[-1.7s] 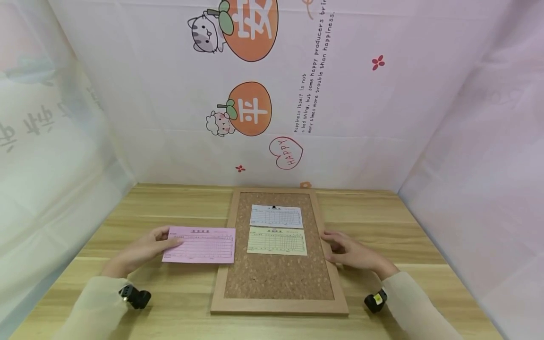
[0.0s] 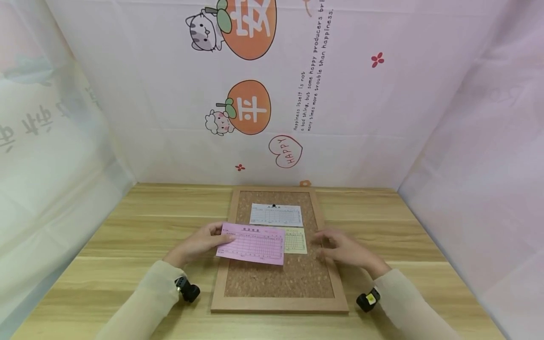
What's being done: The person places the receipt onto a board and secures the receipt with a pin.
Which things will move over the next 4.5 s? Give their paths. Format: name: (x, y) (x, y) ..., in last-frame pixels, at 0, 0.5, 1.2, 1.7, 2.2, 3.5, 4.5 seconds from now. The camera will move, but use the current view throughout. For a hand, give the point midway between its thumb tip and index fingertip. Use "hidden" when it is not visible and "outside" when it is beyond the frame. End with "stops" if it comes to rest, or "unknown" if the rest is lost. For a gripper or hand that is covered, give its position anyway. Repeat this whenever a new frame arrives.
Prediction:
pink paper receipt: (252, 244) (257, 244) (267, 246) (273, 249) (275, 257) (277, 271) (277, 272)
left hand: (241, 235) (248, 235) (256, 237) (256, 236) (254, 244) (252, 263) (252, 262)
right hand: (320, 244) (306, 244) (302, 241) (308, 244) (310, 250) (311, 264) (311, 262)

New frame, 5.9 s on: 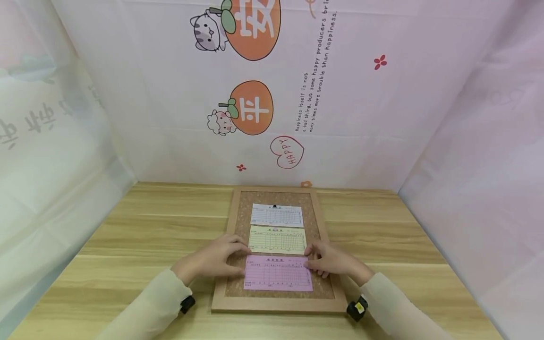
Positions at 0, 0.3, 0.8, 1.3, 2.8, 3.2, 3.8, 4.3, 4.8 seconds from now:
right hand: (310, 261) (310, 261) (311, 261) (311, 261) (352, 255) (355, 262) (354, 263) (353, 259) (350, 257)

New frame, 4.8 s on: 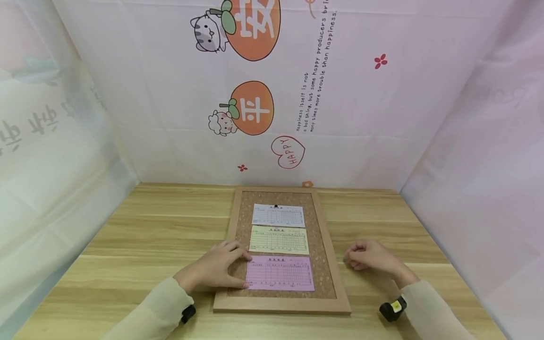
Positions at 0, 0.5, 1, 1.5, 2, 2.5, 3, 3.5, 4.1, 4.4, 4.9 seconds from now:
green pushpin: (344, 260) (335, 257) (319, 257) (298, 258) (287, 258) (280, 259) stops
right hand: (351, 256) (340, 253) (324, 252) (303, 252) (291, 254) (285, 255) stops

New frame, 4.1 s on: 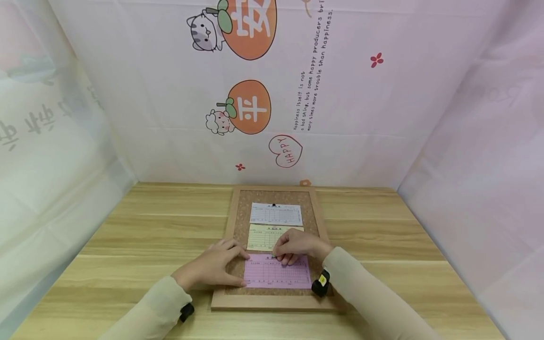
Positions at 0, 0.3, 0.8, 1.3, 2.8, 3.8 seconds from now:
right hand: (279, 255) (280, 254) (279, 255) (280, 255) (279, 255) (296, 249)

